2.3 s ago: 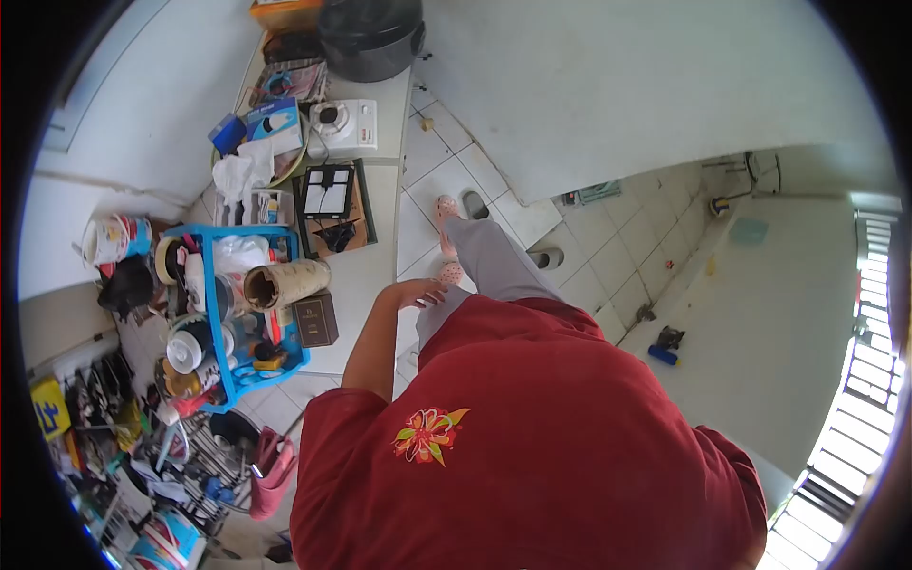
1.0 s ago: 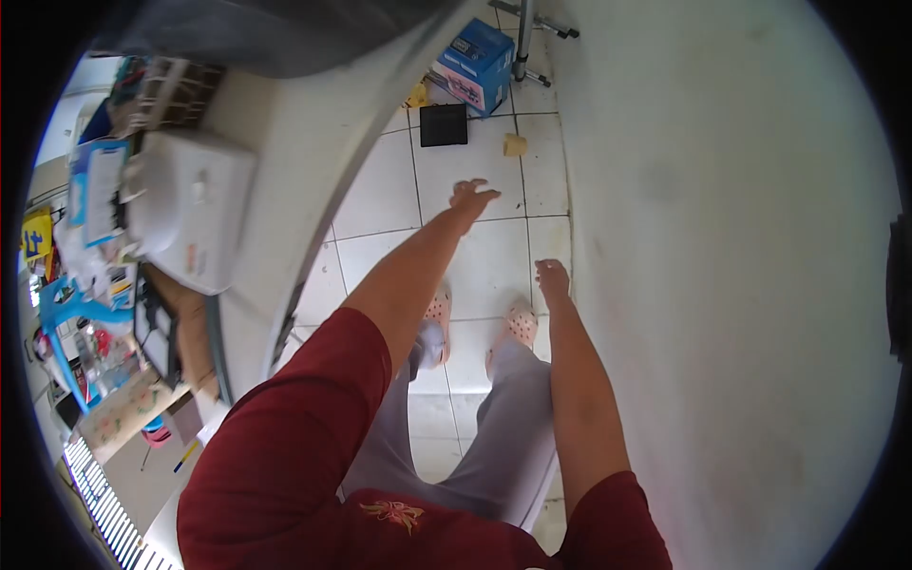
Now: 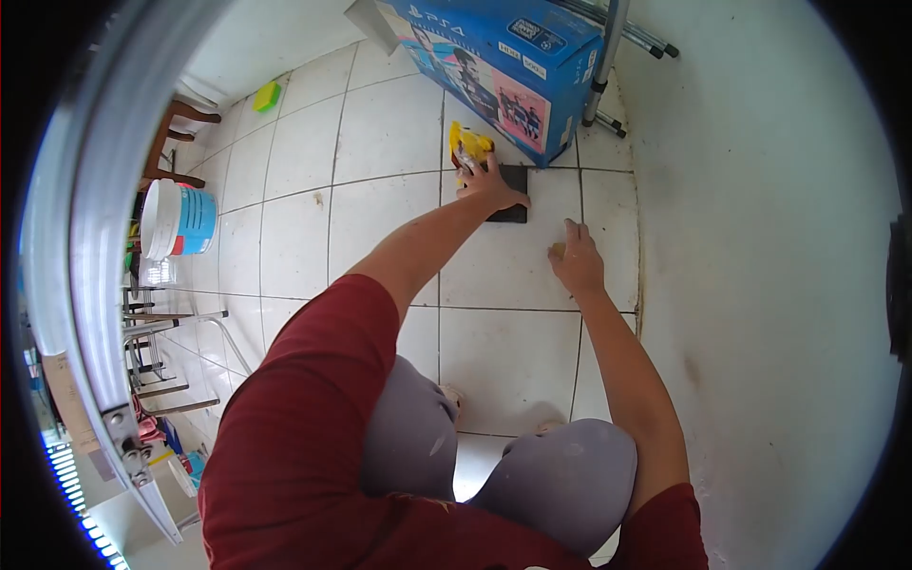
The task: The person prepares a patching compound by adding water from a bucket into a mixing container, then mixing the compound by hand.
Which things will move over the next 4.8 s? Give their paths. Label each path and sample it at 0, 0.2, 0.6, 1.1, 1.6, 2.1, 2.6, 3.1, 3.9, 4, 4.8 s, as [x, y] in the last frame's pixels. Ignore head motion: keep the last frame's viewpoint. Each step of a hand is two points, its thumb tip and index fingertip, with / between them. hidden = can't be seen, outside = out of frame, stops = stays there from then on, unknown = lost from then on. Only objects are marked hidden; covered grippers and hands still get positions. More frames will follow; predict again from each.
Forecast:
flat black plastic device: [506, 195] [501, 200] [501, 222] hidden hidden hidden [42, 346] stops
crumpled yellow wrapper: [469, 145] [474, 147] [320, 227] hidden hidden hidden hidden hidden [50, 379] stops
roll of tan tape: [559, 252] [565, 244] [571, 302] outside hidden hidden hidden hidden hidden hidden hidden
left hand: [529, 204]/[482, 152] [521, 211]/[489, 155] [548, 206]/[521, 222] unknown
right hand: [552, 251]/[569, 227] [560, 229]/[586, 211] [584, 284]/[580, 283] [801, 520]/[740, 512] unknown

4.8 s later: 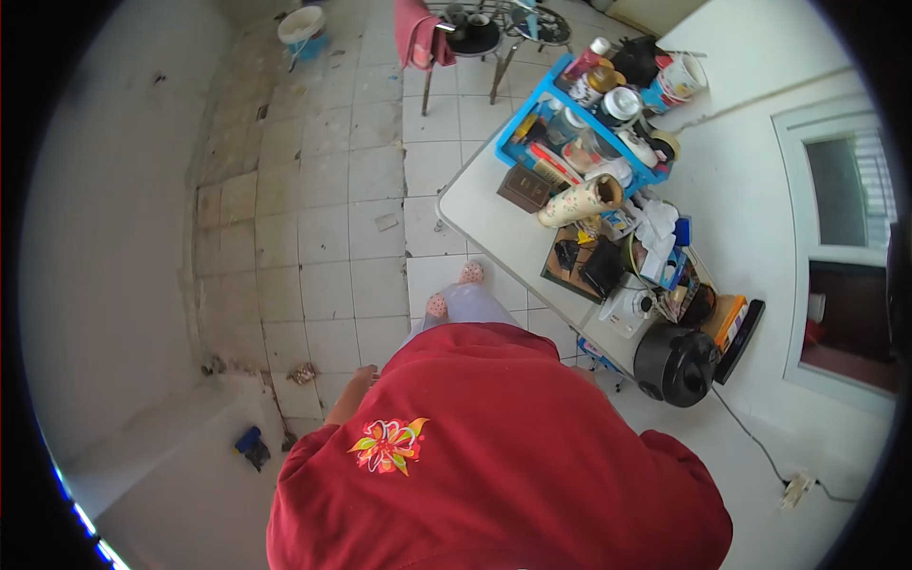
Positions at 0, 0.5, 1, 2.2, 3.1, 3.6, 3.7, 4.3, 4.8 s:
left hand: [377, 367]/[377, 373] [379, 223]/[380, 227] [339, 187]/[338, 192] [463, 132]/[459, 147] [496, 145]/[485, 159] [492, 150]/[482, 165] [492, 151]/[480, 166] [492, 157]/[483, 170] [491, 162]/[484, 175]
right hand: [567, 366]/[565, 368] [531, 282]/[533, 281] [446, 235]/[442, 244] [463, 212]/[455, 223] [463, 217]/[452, 232] [465, 225]/[453, 237] [462, 227]/[451, 237] [467, 235]/[457, 246] [464, 240]/[455, 251]

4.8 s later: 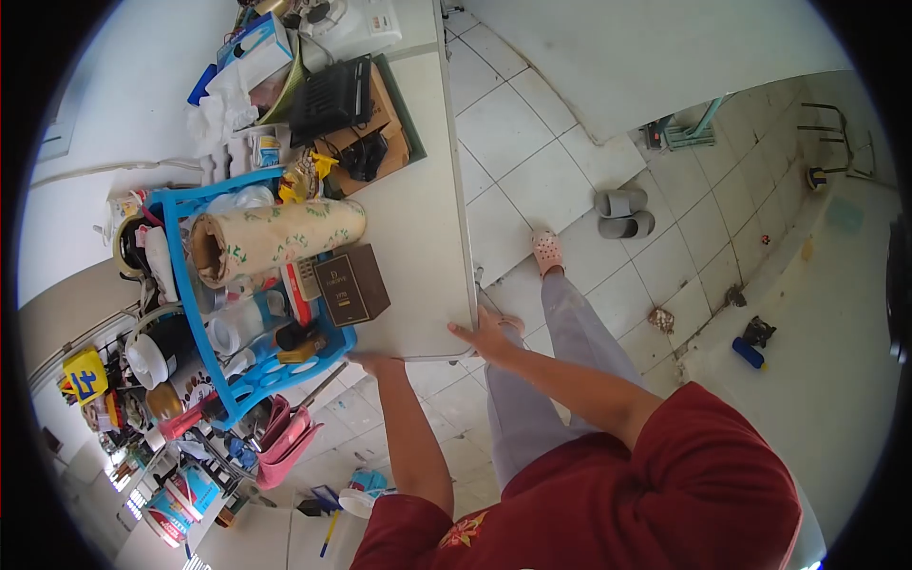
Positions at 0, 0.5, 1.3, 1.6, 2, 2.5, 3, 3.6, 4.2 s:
white folding table: [314, 121] [305, 115] [301, 117] stops
left hand: [341, 346]/[360, 328] [340, 349]/[358, 324] [348, 341]/[365, 319] [353, 347]/[369, 325] [360, 343]/[375, 321] [362, 347]/[376, 320] [370, 338]/[387, 307] [383, 340]/[398, 314] [389, 337]/[407, 316]
right hand: [449, 329]/[467, 312] [447, 322]/[464, 314] [455, 317]/[474, 313] [463, 310]/[482, 298] [473, 299]/[498, 293] [477, 296]/[493, 292] [491, 282]/[506, 281] [501, 265]/[513, 266] [507, 250]/[522, 248]

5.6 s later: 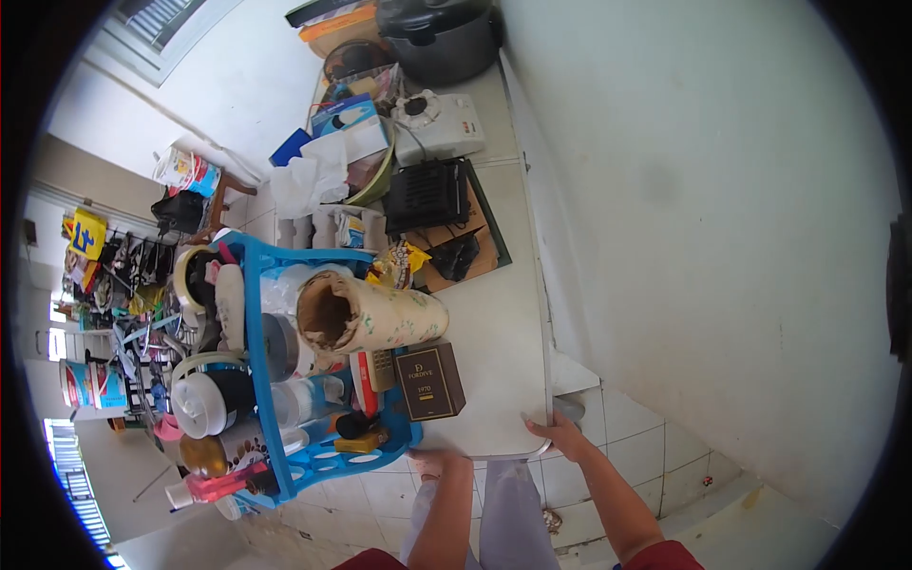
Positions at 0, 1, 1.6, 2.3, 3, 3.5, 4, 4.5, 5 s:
left hand: [405, 448]/[421, 431] [377, 569]/[375, 567] [286, 543]/[296, 540] [221, 453]/[228, 454] [175, 334]/[179, 339] [185, 195]/[191, 197] [230, 106]/[233, 111] [313, 55]/[314, 59] [373, 47]/[375, 59]
right hand: [529, 422]/[533, 413] [495, 480]/[511, 473] [339, 518]/[347, 506] [264, 427]/[275, 425] [196, 330]/[207, 334] [224, 285]/[232, 290] [242, 146]/[251, 150] [255, 182]/[262, 191] [298, 150]/[304, 159]

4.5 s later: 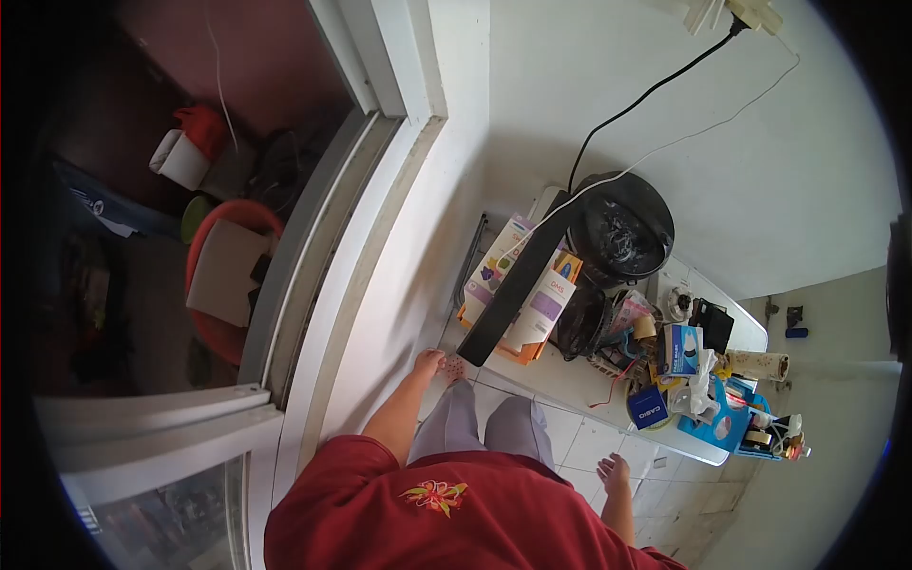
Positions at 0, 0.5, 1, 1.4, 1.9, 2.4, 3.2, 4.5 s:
white folding table: [648, 363] [648, 363] [666, 366] [658, 370] [656, 369] [661, 381] [658, 372] [663, 352]
left hand: [444, 352]/[443, 353] [481, 287]/[495, 295] [512, 233]/[524, 251] [521, 236]/[531, 252] [523, 237]/[534, 254] unknown
right hand: [613, 455]/[610, 454] [599, 410]/[579, 412] [590, 400]/[575, 387] [591, 399]/[581, 378] [591, 402]/[579, 382] [590, 402]/[577, 382] [589, 396]/[574, 376] [562, 482]/[554, 486]

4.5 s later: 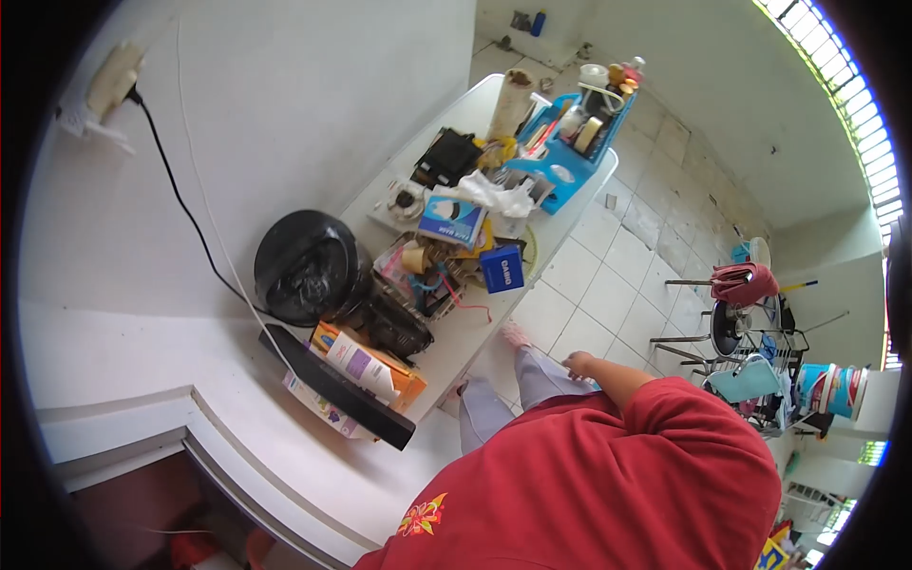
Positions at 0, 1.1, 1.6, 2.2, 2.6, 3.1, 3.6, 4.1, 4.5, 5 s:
white folding table: [470, 228] [470, 228] [470, 228] [470, 228] [470, 228] [470, 228] [466, 207] [477, 190] [461, 225] [470, 212]
right hand: [563, 363]/[566, 369] [707, 273]/[698, 276] [716, 268]/[712, 277] [664, 107]/[665, 110] [568, 54]/[564, 61] [502, 79]/[511, 85] [496, 79]/[499, 93] [494, 81]/[494, 94] [487, 84]/[487, 96] [487, 86]/[487, 97]

